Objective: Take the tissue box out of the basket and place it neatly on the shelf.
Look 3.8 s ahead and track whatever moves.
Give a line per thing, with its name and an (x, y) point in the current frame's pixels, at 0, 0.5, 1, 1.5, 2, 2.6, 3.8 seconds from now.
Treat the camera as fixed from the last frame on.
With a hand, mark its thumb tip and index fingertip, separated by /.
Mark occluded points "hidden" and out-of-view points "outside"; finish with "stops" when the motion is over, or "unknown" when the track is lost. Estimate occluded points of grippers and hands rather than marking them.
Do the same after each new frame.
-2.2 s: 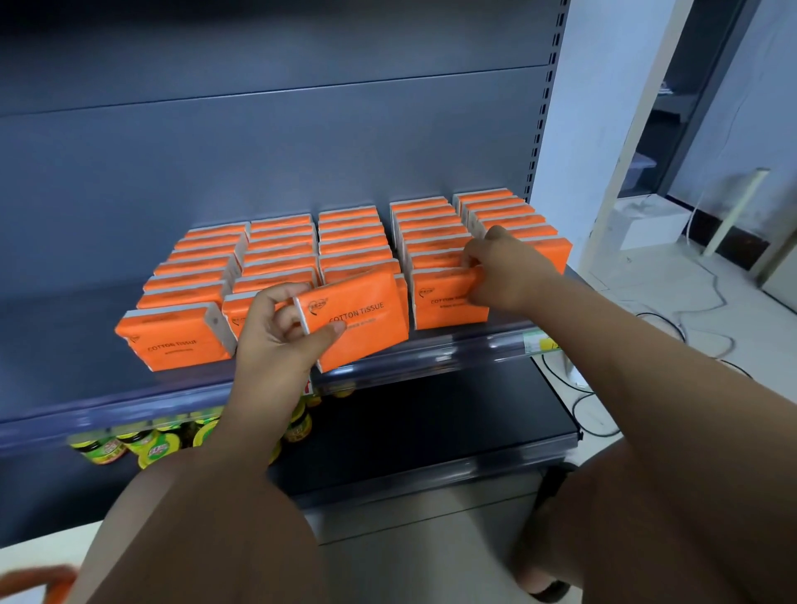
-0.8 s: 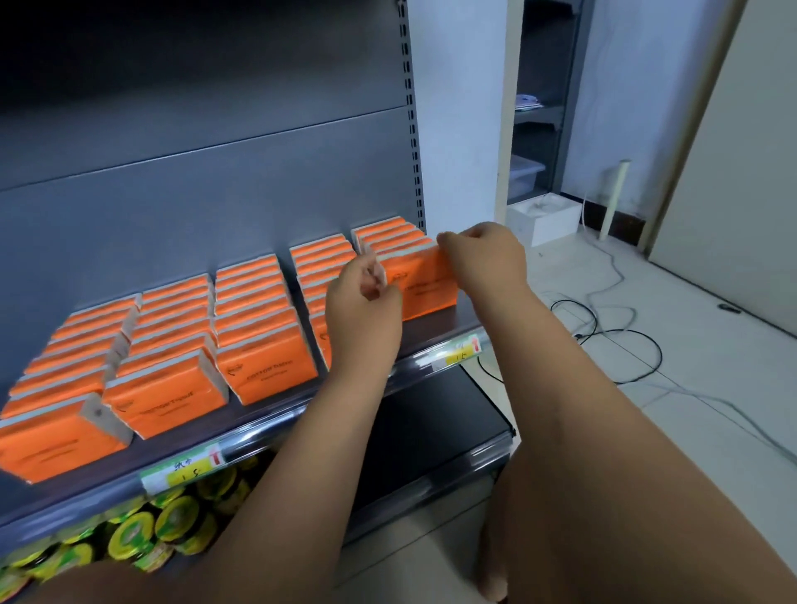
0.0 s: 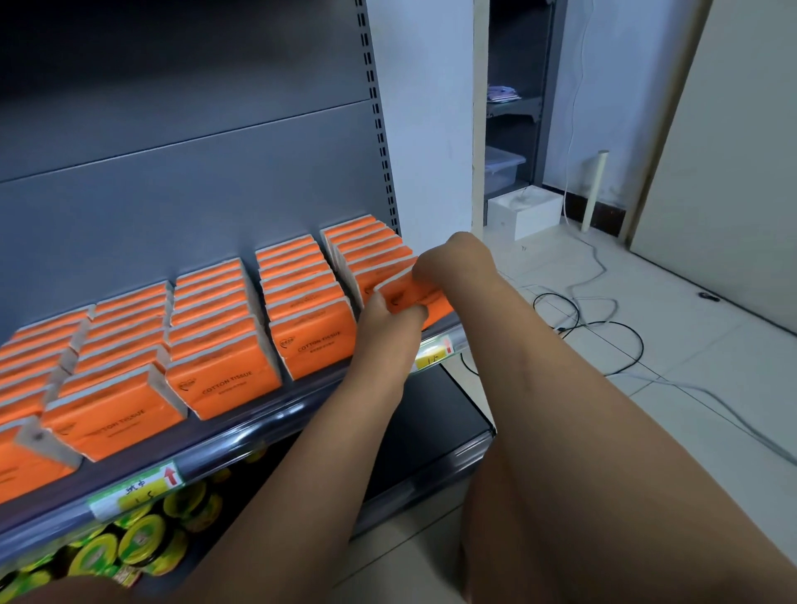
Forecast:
orange tissue pack: (411, 294) (405, 295) (396, 296) (400, 308) (376, 316) hidden hidden
left hand: (419, 312)/(422, 290) (416, 299)/(404, 283) (398, 296)/(397, 275) (377, 273)/(363, 236) (125, 360)/(55, 320) outside outside
right hand: (429, 265)/(439, 263) (420, 277)/(424, 275) (408, 281)/(415, 278) (386, 238)/(400, 231) (163, 334)/(183, 293) outside outside

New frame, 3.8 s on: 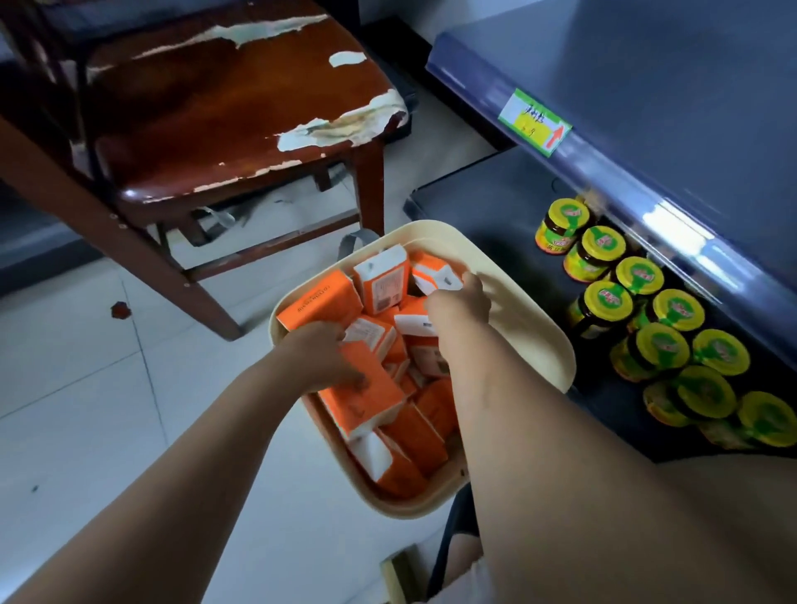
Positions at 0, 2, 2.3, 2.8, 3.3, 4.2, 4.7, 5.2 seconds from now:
orange tissue pack: (362, 389) (409, 355) (394, 346) (394, 338) (384, 331) (795, 248) outside outside
orange tissue pack: (436, 274) (436, 297) (435, 296) (418, 293) (408, 289) outside outside outside
left hand: (367, 379)/(346, 340) (402, 344)/(395, 314) (382, 331)/(380, 304) (376, 317)/(380, 298) (371, 319)/(373, 294) (708, 242)/(781, 174) outside outside
right hand: (443, 302)/(471, 269) (471, 282)/(471, 282) (433, 317)/(440, 306) (440, 301)/(444, 271) (432, 272)/(426, 260) outside unknown

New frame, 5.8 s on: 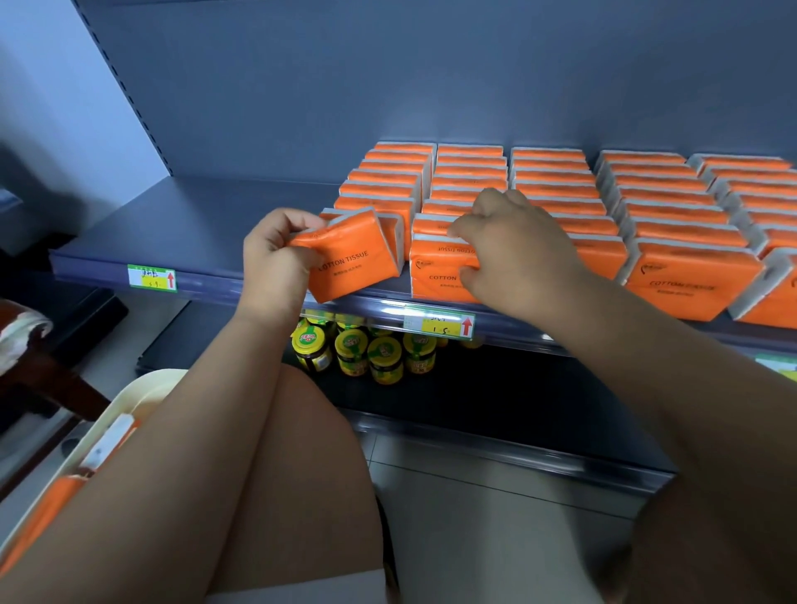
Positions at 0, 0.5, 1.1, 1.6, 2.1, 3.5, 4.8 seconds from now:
orange tissue pack: hidden hidden hidden hidden hidden (129, 511) (123, 454)
orange tissue pack: hidden hidden hidden hidden hidden (181, 446) (175, 409)
left hand: (316, 261)/(323, 232) (313, 261)/(325, 223) (310, 250)/(305, 216) (309, 244)/(311, 233) (293, 236)/(289, 222) (176, 501)/(124, 504) (104, 459)/(107, 467)
right hand: (466, 262)/(457, 226) (413, 260)/(400, 199) (384, 257)/(381, 223) (388, 264)/(390, 237) (343, 249)/(352, 211) (204, 435)/(213, 428) (192, 409)/(201, 424)

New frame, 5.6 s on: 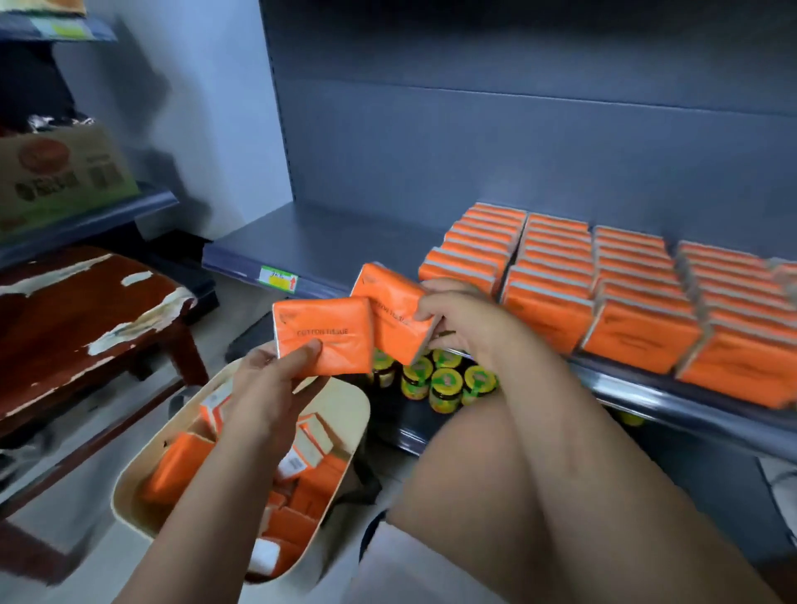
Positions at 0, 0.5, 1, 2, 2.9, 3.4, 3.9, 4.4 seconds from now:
orange tissue pack: (324, 335) (623, 332) (747, 437) (697, 355) (694, 358) (643, 339) stops
orange tissue pack: (396, 311) (717, 341) outside outside outside (786, 384) (769, 380) (755, 369)
left hand: (317, 347)/(304, 343) (596, 338)/(590, 299) (690, 430)/(720, 373) (636, 343)/(662, 319) (645, 351)/(671, 323) (713, 379)/(745, 342) (726, 382)/(741, 340) (709, 385)/(713, 346)
right hand: (413, 320)/(402, 303) (750, 360)/(732, 332) outside outside outside outside outside (777, 381)/(789, 372)

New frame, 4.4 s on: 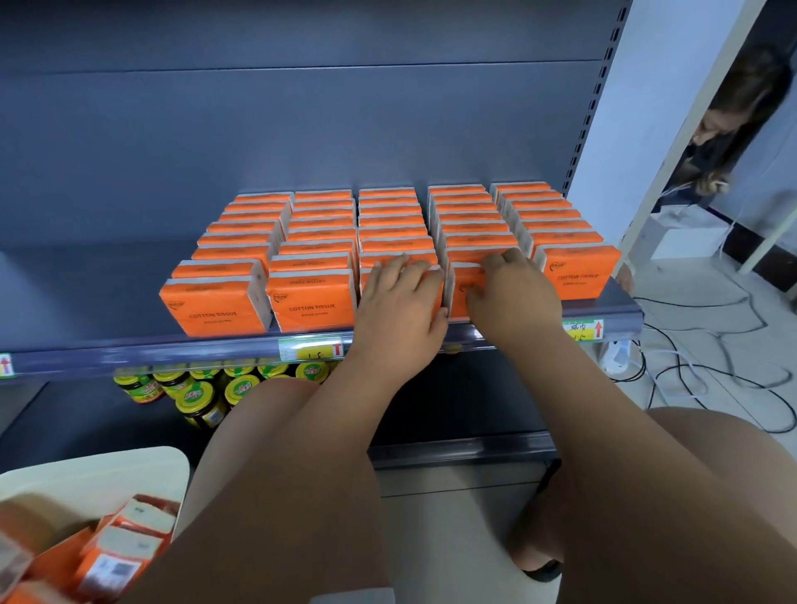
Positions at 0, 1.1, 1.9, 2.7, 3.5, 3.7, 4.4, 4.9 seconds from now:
orange tissue pack: (468, 283) hidden hidden hidden hidden hidden (491, 294) (491, 294)
orange tissue pack: hidden (34, 596) (73, 575) (93, 572) (62, 536) (35, 501) (110, 306) (396, 249)
orange tissue pack: hidden hidden outside outside outside outside (9, 380) (316, 274)
left hand: (438, 311)/(434, 276) outside outside outside outside outside outside (291, 285)/(300, 237)
right hand: (481, 288)/(489, 276) (25, 510)/(54, 482) (67, 571)/(98, 539) (113, 519)/(101, 523) (57, 512)/(92, 491) (63, 482)/(70, 474) (153, 295)/(153, 293) (428, 249)/(409, 211)

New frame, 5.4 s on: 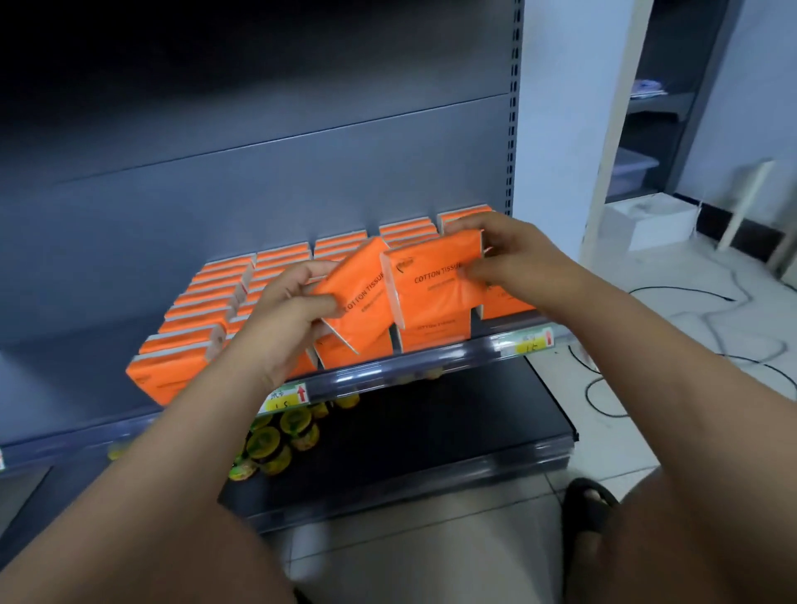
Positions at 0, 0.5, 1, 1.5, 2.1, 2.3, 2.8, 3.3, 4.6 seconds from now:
orange tissue pack: (435, 279) (537, 277) (527, 298) (514, 299) (494, 291) (530, 298) (530, 298) (530, 298) hidden
orange tissue pack: (355, 296) (397, 270) (408, 275) (402, 283) (399, 285) (400, 287) (331, 271) (237, 258) (205, 238)
left hand: (342, 314)/(348, 275) (374, 291)/(381, 254) (381, 296)/(388, 257) (375, 304)/(386, 262) (373, 303)/(388, 261) (375, 301)/(392, 261) (319, 274)/(292, 256) (194, 253)/(199, 250) (167, 221)/(183, 234)
right hand: (471, 273)/(448, 234) (581, 268)/(569, 248) (566, 285)/(555, 273) (546, 298)/(544, 273) (502, 304)/(522, 265) (449, 298)/(441, 278) (375, 288)/(361, 274) (275, 283)/(257, 262) (234, 248)/(250, 244)

